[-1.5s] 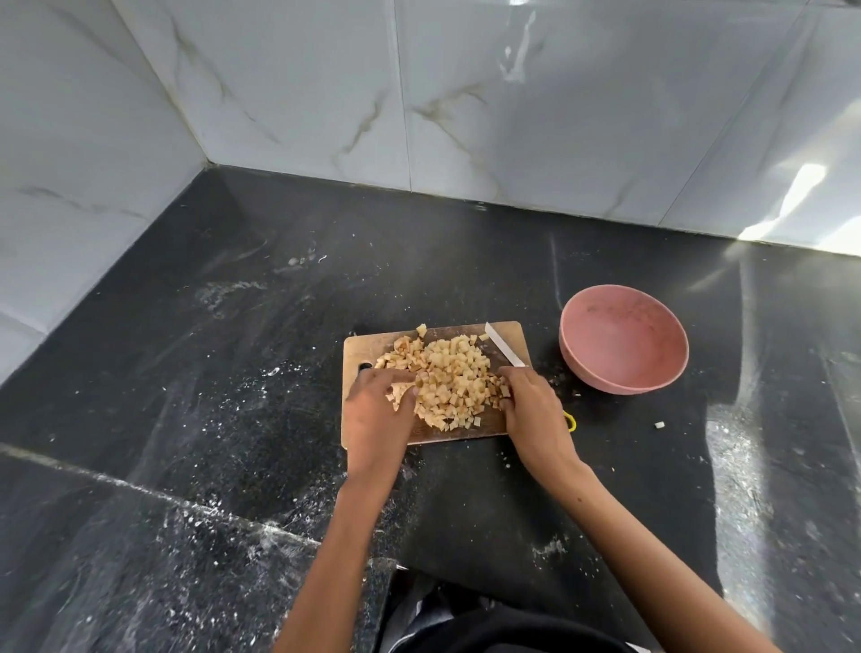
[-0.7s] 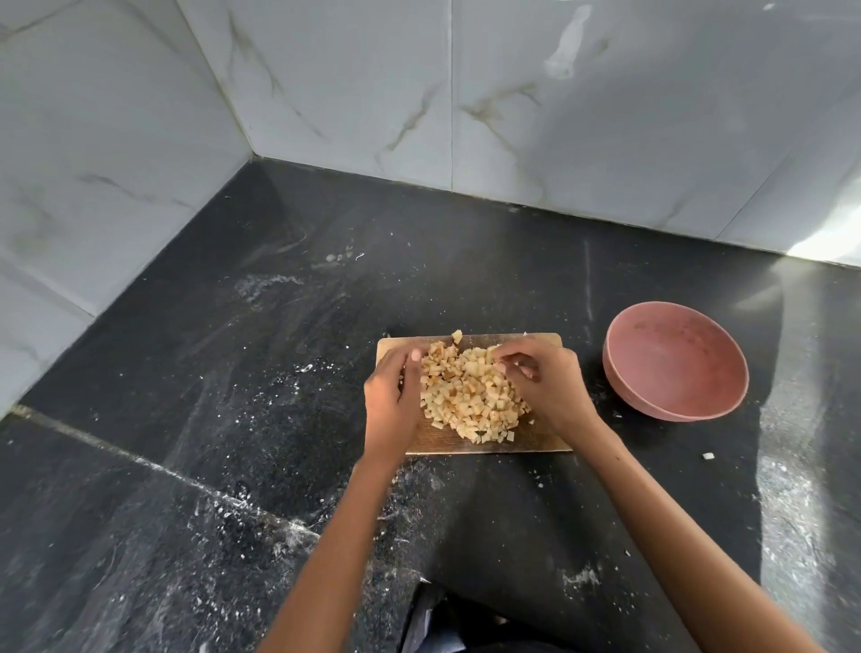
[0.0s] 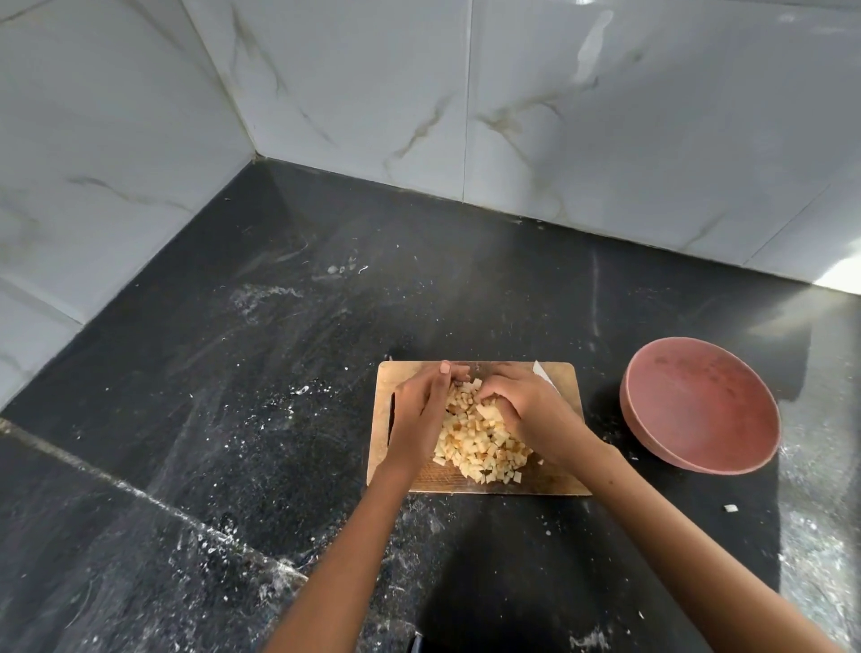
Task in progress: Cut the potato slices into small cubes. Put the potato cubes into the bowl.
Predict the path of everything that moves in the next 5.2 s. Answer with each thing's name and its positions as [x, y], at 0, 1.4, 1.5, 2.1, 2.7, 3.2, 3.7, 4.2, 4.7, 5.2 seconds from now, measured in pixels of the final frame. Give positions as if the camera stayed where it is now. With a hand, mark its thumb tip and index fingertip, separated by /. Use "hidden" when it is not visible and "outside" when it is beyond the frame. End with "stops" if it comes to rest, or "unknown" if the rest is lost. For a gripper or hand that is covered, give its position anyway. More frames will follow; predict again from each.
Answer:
pink bowl: [700, 405] [700, 405] [700, 405] [700, 405] [696, 406] [658, 412] stops
bunch of potato cubes: [479, 434] [488, 428] [489, 424] [526, 389] [696, 402] [636, 408] [641, 426] [641, 426] [478, 431] [450, 426]
left hand: [445, 362]/[471, 369] [477, 372]/[489, 375] [475, 371]/[489, 388] [490, 359]/[505, 357] [648, 387]/[628, 379] [609, 378]/[592, 369] [632, 390]/[642, 376] [626, 386]/[640, 369] [449, 388]/[453, 382] [422, 397]/[429, 382]
right hand: [499, 392]/[480, 398] [485, 369]/[488, 393] [491, 359]/[498, 391] [526, 347]/[527, 365] [690, 362]/[668, 370] [644, 386]/[616, 379] [642, 395]/[645, 391] [660, 394]/[631, 391] [493, 441]/[498, 408] [429, 446]/[436, 381]

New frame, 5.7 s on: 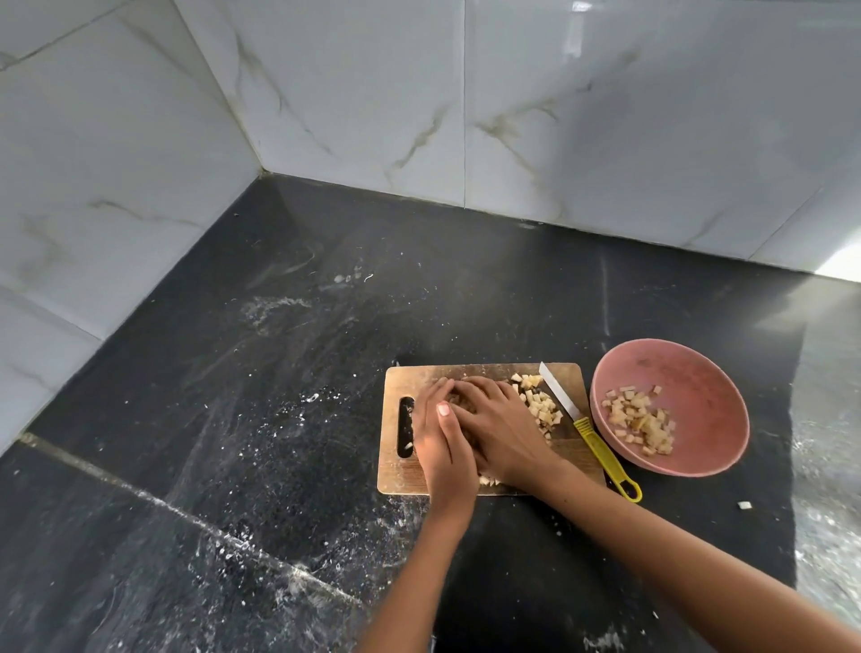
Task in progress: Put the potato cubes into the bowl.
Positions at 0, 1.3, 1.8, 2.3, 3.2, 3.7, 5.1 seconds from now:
bunch of potato cubes: [468, 428] [511, 389] [663, 382] [644, 404] [652, 419] [652, 419] [492, 429]
left hand: [439, 400]/[452, 380] [478, 393]/[484, 386] [482, 394]/[485, 389] [475, 394]/[483, 391] [473, 395]/[481, 391] [476, 396]/[483, 392] [470, 389]/[476, 379]
right hand: [447, 432]/[441, 402] [507, 346]/[518, 374] [673, 337]/[661, 367] [631, 388]/[624, 380] [660, 393]/[649, 378] [678, 390]/[647, 380] [507, 389]/[500, 374]

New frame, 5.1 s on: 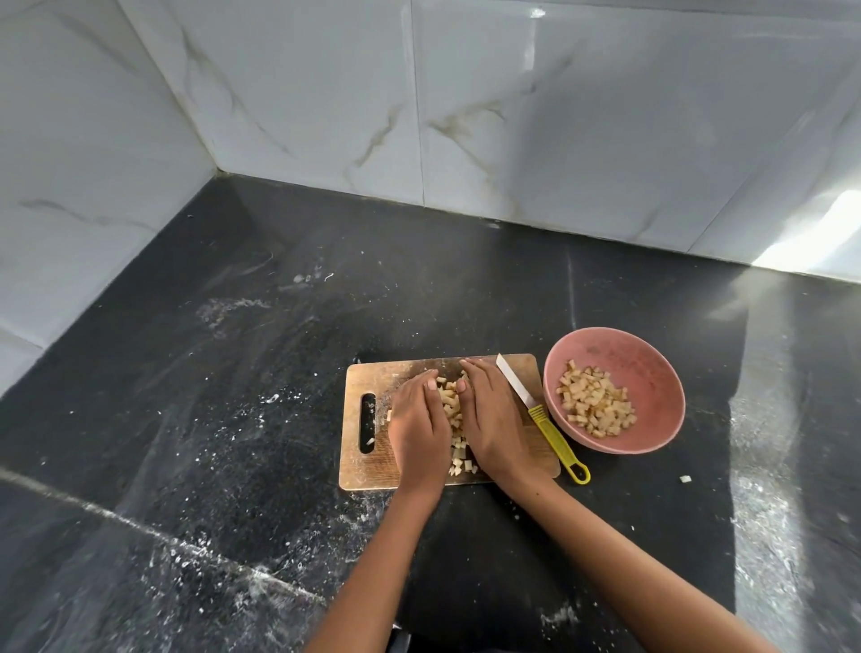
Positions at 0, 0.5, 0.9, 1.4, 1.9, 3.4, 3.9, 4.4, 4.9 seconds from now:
bunch of potato cubes: [452, 420] [455, 399] [458, 393] [453, 380] [553, 363] [612, 385] [623, 394] [624, 407] [624, 407]
left hand: [428, 381]/[436, 372] [437, 364]/[453, 357] [439, 360]/[450, 348] [419, 353]/[446, 344] [509, 322]/[547, 326] [573, 334]/[599, 331] [563, 313]/[618, 333] [556, 296]/[604, 311] [630, 323]/[639, 319]
right hand: [464, 380]/[458, 366] [467, 360]/[449, 364] [466, 359]/[448, 359] [462, 342]/[440, 358] [570, 317]/[546, 334] [621, 347]/[624, 330] [624, 354]/[610, 352] [590, 370]/[589, 360] [646, 349]/[630, 335]

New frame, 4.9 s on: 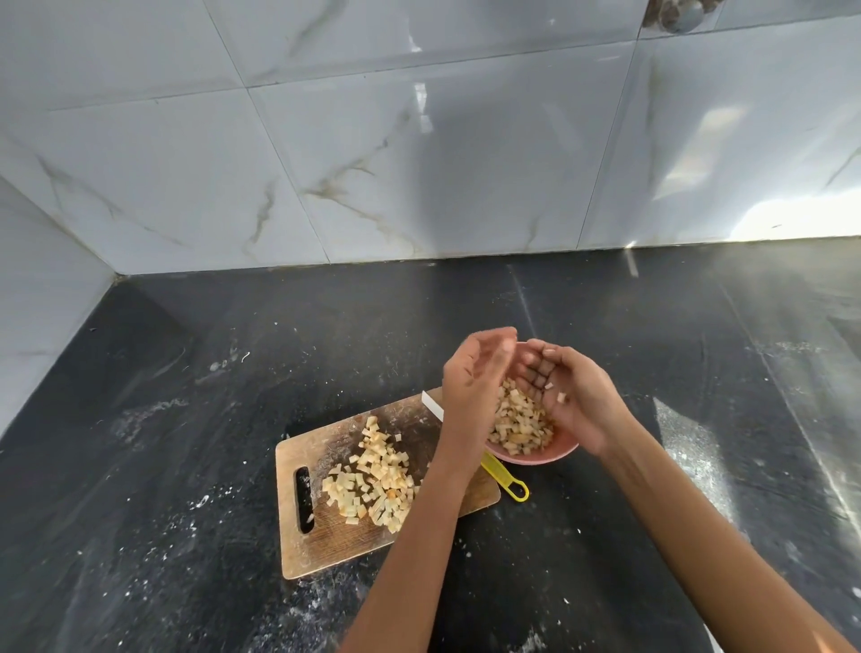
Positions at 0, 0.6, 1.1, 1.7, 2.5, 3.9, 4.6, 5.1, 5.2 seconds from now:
bunch of potato cubes: [519, 419] [519, 419] [519, 419] [350, 489] [351, 473] [501, 382] [500, 414] [514, 414] [516, 414]
left hand: [509, 341]/[517, 334] [511, 390]/[515, 377] [410, 411]/[415, 394] [322, 491]/[323, 451] [330, 461]/[347, 429] [421, 442]/[411, 432] [402, 410]/[399, 437] [508, 356]/[524, 377] [504, 368]/[515, 386]
right hand: [543, 355]/[524, 347] [537, 372]/[516, 354] [428, 435]/[419, 426] [355, 521]/[374, 431] [364, 461]/[364, 449] [489, 350]/[491, 368] [508, 359]/[501, 372] [523, 350]/[510, 345] [528, 338]/[521, 345]

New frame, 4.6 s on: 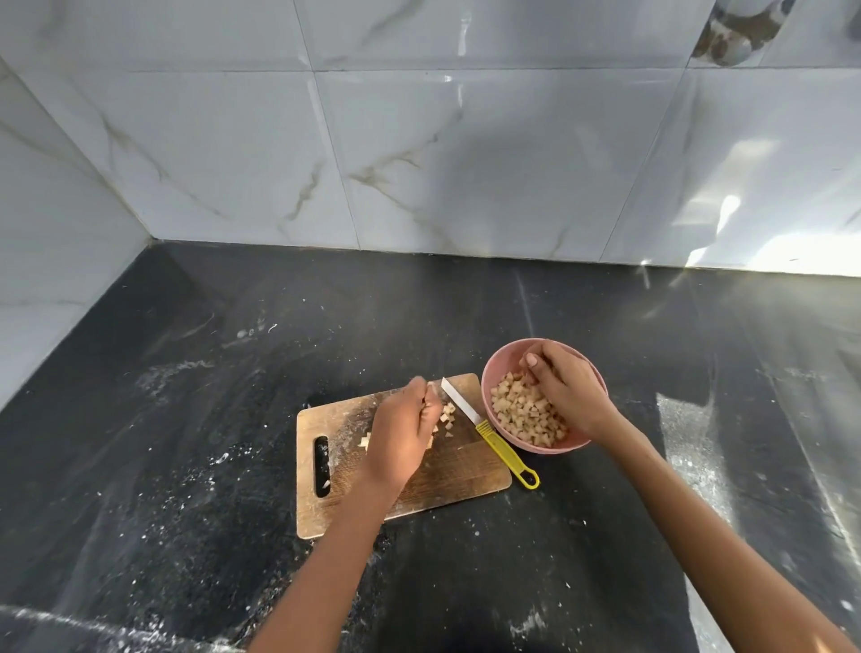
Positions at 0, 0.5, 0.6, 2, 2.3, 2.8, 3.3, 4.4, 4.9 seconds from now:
bunch of potato cubes: [530, 394] [545, 394] [548, 394] [561, 408] [561, 408] [561, 408] [561, 408] [378, 450] [373, 450]
left hand: [428, 389]/[423, 414] [534, 348]/[547, 370] [529, 359]/[537, 379] [489, 319]/[525, 347] [499, 308]/[494, 337] [610, 415]/[591, 371] [535, 373]/[528, 340] [375, 442]/[366, 411] [336, 451]/[339, 425]
right hand: [533, 352]/[524, 363] [547, 346]/[535, 340] [554, 334]/[546, 340] [560, 371]/[538, 366] [546, 362]/[537, 355] [640, 326]/[562, 331] [553, 378]/[548, 371] [416, 420]/[422, 393] [407, 434]/[383, 426]

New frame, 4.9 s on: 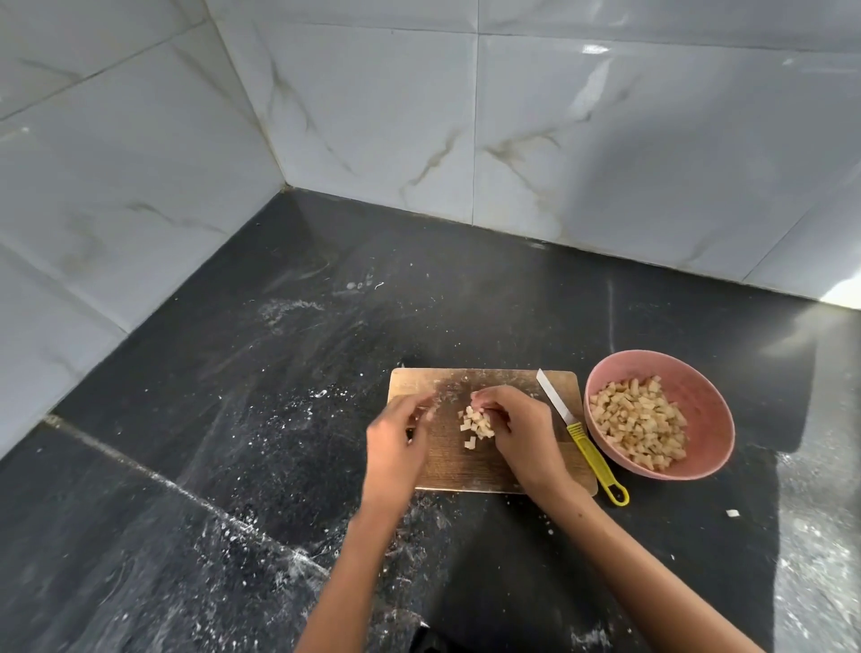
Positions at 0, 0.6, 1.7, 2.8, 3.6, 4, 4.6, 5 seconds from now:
bunch of potato cubes: [476, 423] [472, 425] [484, 431] [656, 409] [640, 428] [647, 423] [647, 438] [647, 438]
left hand: [427, 415]/[434, 391] [408, 424]/[413, 419] [462, 445]/[465, 395] [517, 422]/[525, 411] [536, 397]/[536, 391] [641, 391]/[641, 388] [643, 335]/[665, 373] [635, 371]/[657, 365]
right hand: [496, 416]/[475, 402] [484, 411]/[469, 409] [503, 449]/[479, 413] [651, 391]/[635, 381] [665, 397]/[647, 387] [679, 390]/[666, 383] [644, 394]/[647, 383] [672, 394]/[668, 392]

